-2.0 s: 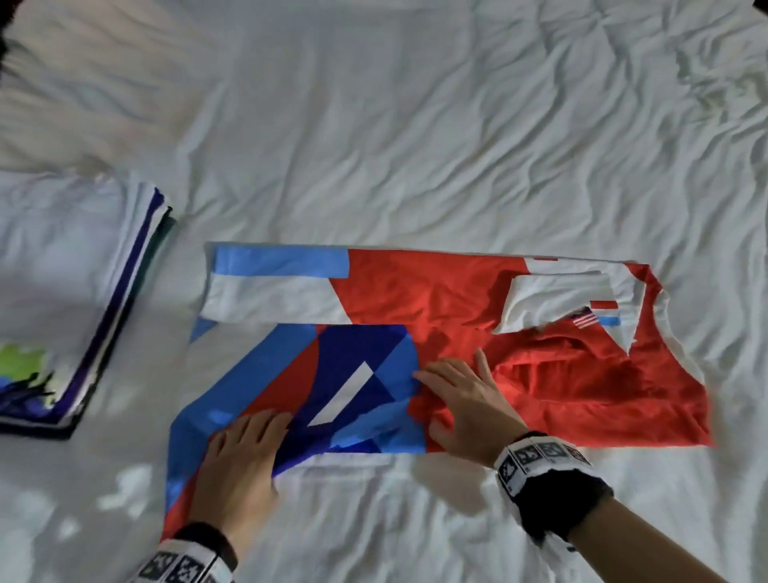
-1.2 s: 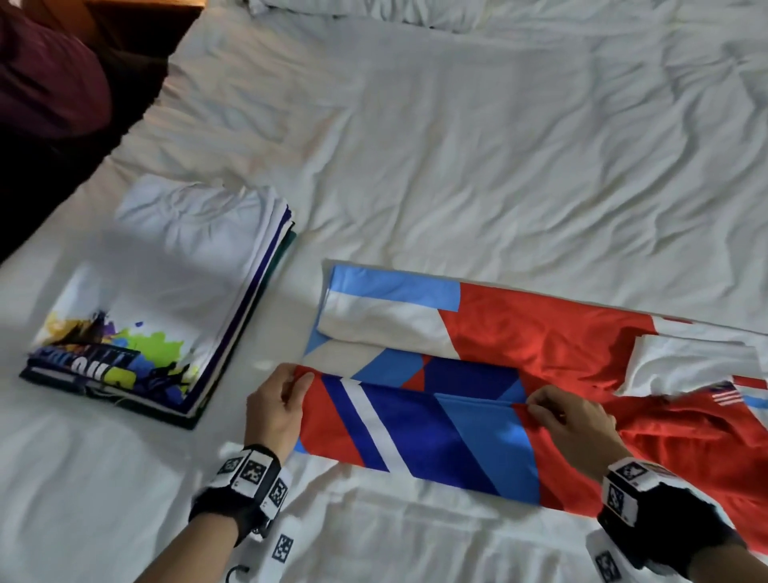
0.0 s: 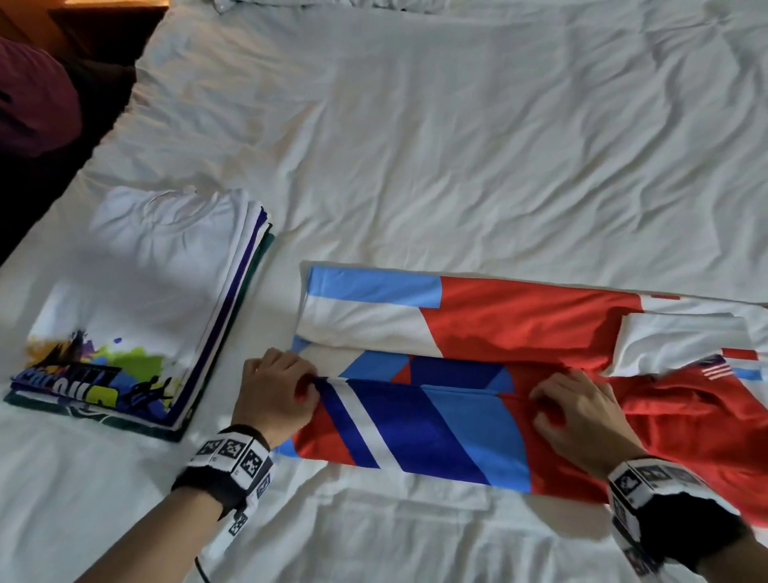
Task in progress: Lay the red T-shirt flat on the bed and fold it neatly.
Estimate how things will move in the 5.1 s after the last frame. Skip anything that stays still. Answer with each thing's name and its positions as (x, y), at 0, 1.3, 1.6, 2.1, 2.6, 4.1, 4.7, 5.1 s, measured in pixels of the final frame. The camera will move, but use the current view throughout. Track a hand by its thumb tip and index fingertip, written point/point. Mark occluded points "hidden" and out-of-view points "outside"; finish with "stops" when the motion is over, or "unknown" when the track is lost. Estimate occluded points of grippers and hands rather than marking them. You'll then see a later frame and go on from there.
red, white and blue T-shirt: (522, 379) (523, 376) (520, 376) (551, 375) (542, 377) (501, 355) stops
left hand: (310, 391)/(313, 385) (628, 353)/(626, 388) (682, 374)/(631, 376) (675, 390)/(679, 381) (651, 438)/(639, 411) (641, 334)/(626, 329) (616, 321)/(605, 321) (626, 337)/(619, 336)
right hand: (539, 421)/(532, 406) outside (711, 396)/(703, 355) outside (705, 465)/(680, 419) (731, 346)/(736, 339) (756, 360)/outside outside

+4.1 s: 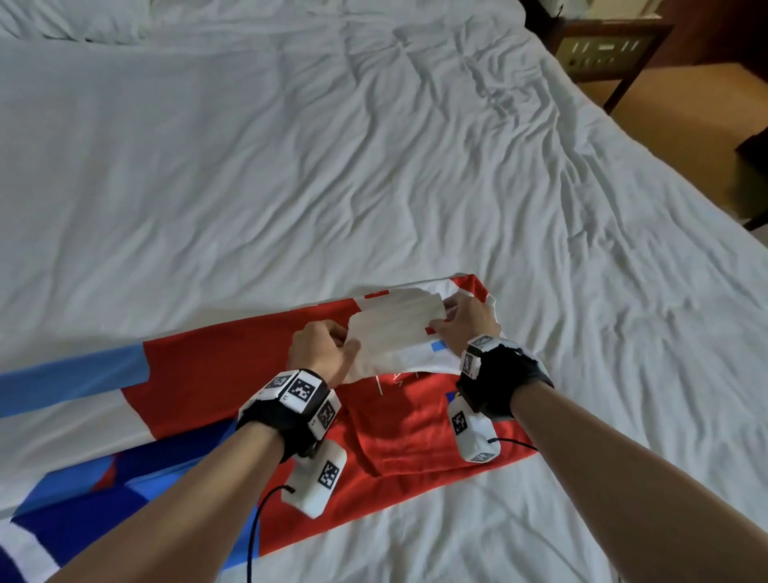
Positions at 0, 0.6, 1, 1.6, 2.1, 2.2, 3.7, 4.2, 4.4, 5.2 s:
red, white and blue T-shirt: (228, 409) (230, 412) (227, 409) (230, 414) (233, 427) (228, 428) (208, 437) (239, 430) (280, 416) (229, 426)
left hand: (356, 337)/(349, 335) (339, 330)/(334, 332) (347, 343)/(340, 345) (336, 358)/(313, 325) (325, 445)/(322, 432) (321, 431)/(323, 428) outside (166, 474)/(185, 452) (265, 459)/(271, 433) (1, 501)/(14, 480)
right hand: (432, 321)/(436, 313) (441, 329)/(451, 304) (458, 333)/(456, 327) (357, 376)/(358, 325) (388, 415)/(378, 396) (386, 407)/(382, 401) (242, 448)/(245, 447) (351, 407)/(342, 397) (403, 420)/(381, 398) (265, 439)/(268, 412)

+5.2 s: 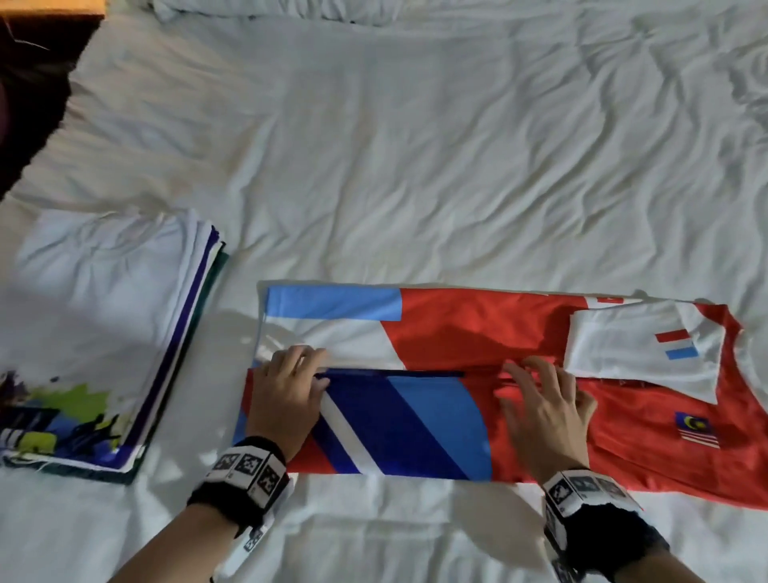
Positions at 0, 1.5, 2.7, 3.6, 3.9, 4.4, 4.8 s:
red, white and blue T-shirt: (480, 379) (569, 394) (634, 403) (520, 466) (520, 466) (513, 454) (525, 344)
left hand: (319, 377)/(321, 366) (459, 288)/(447, 271) (589, 313)/(557, 314) (442, 517)/(410, 461) (430, 500)/(414, 448) (430, 336)/(419, 334) (442, 231)/(436, 233)
right hand: (504, 400)/(504, 377) (474, 442)/(460, 408) (680, 477)/(664, 487) (568, 561)/(586, 495) (582, 515)/(623, 490) (582, 359)/(586, 377) (618, 255)/(613, 269)

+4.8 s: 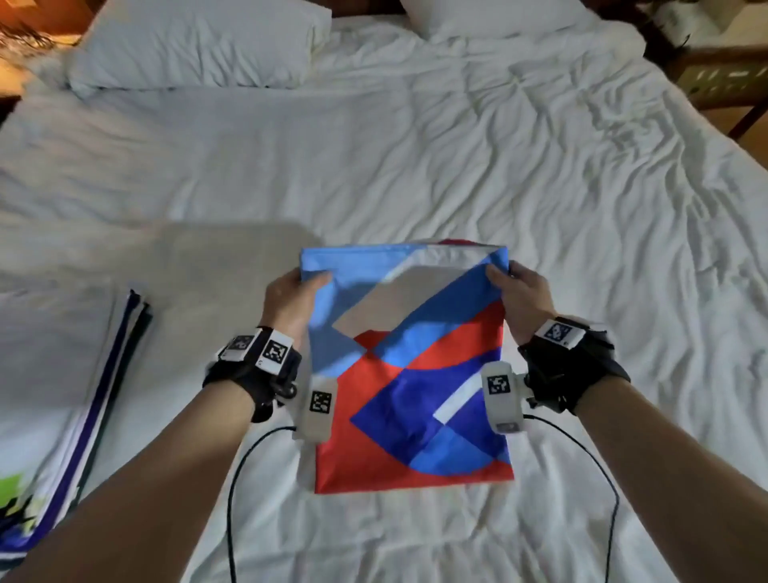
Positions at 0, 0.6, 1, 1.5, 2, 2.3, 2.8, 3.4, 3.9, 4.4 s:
red, white and blue T-shirt: (408, 361) (363, 340) (365, 357) (384, 386) (305, 426) (322, 430) (334, 433) (405, 377) (387, 446) (385, 447)
left hand: (332, 271)/(329, 274) (292, 439)/(301, 419) (301, 421)/(299, 425) (303, 373)/(307, 387) (183, 495)/(151, 508) (331, 355)/(342, 341) (383, 343)/(378, 340) (319, 347)/(307, 359) (274, 532)/(269, 538) (307, 512)/(286, 471)
right hand: (482, 273)/(481, 285) (477, 414)/(458, 396) (443, 409)/(460, 427) (451, 445)/(444, 449) (372, 529)/(382, 518) (381, 536)/(386, 533) (399, 526)/(403, 516) (430, 435)/(432, 452) (496, 506)/(498, 486) (453, 505)/(494, 462)

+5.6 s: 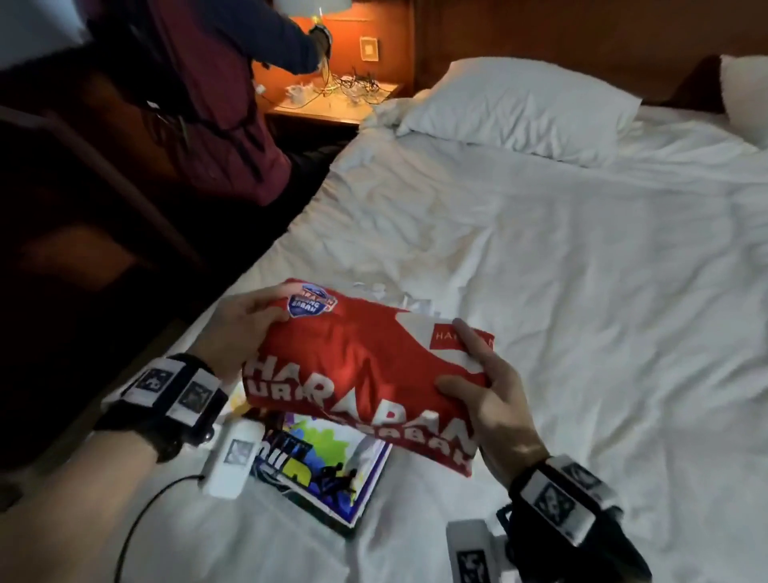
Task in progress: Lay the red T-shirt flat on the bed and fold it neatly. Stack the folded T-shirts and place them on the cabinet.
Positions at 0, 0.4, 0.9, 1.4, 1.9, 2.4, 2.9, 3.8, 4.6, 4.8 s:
red, white and blue T-shirt: (372, 361) (340, 326) (332, 358) (334, 370) (337, 374) (339, 381) (339, 471) (168, 406) hidden hidden
stack of folded T-shirts: (326, 463) (326, 463) (326, 463) (326, 463) (326, 463) (326, 501) outside hidden hidden hidden
left hand: (291, 314)/(304, 291) (266, 311)/(267, 294) (257, 341)/(252, 358) (231, 392)/(227, 403) (219, 381)/(216, 398) (228, 413)/(225, 436) (226, 560)/(234, 576) (68, 422)/(68, 371) unknown
right hand: (437, 387)/(448, 326) (359, 375)/(387, 332) (361, 417)/(360, 426) (353, 468)/(353, 468) (344, 468)/(389, 476) (356, 484)/(370, 494) (425, 550)/(447, 531) (240, 359)/(232, 307) unknown

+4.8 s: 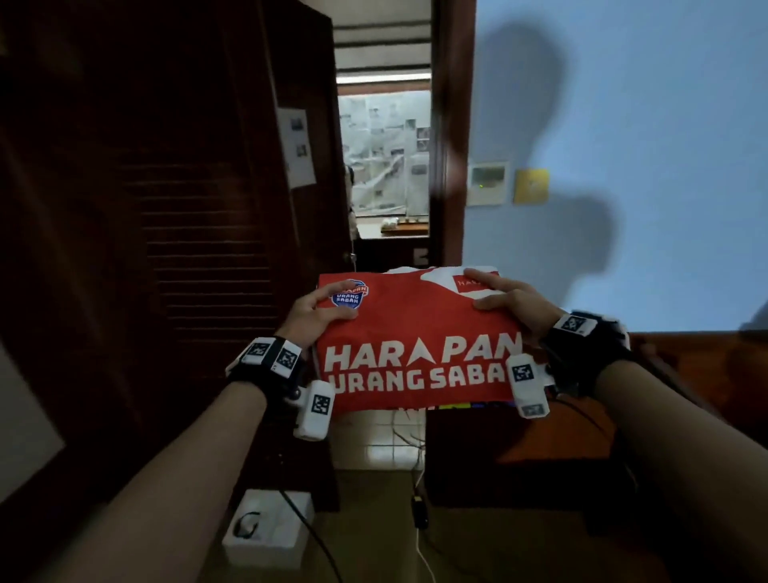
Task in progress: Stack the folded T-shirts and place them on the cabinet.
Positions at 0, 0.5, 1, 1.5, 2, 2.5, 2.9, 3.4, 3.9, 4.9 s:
red, white and blue T-shirt: (418, 334) (237, 319) outside outside outside outside outside outside outside outside
stack of folded T-shirts: (450, 408) (255, 363) (10, 414) outside outside outside outside outside outside outside
left hand: (358, 314)/(357, 285) (175, 319)/(166, 297) outside outside outside outside outside outside outside outside
right hand: (476, 305)/(465, 271) (270, 285)/(258, 263) (16, 340)/outside outside outside outside outside outside outside/(7, 561) outside

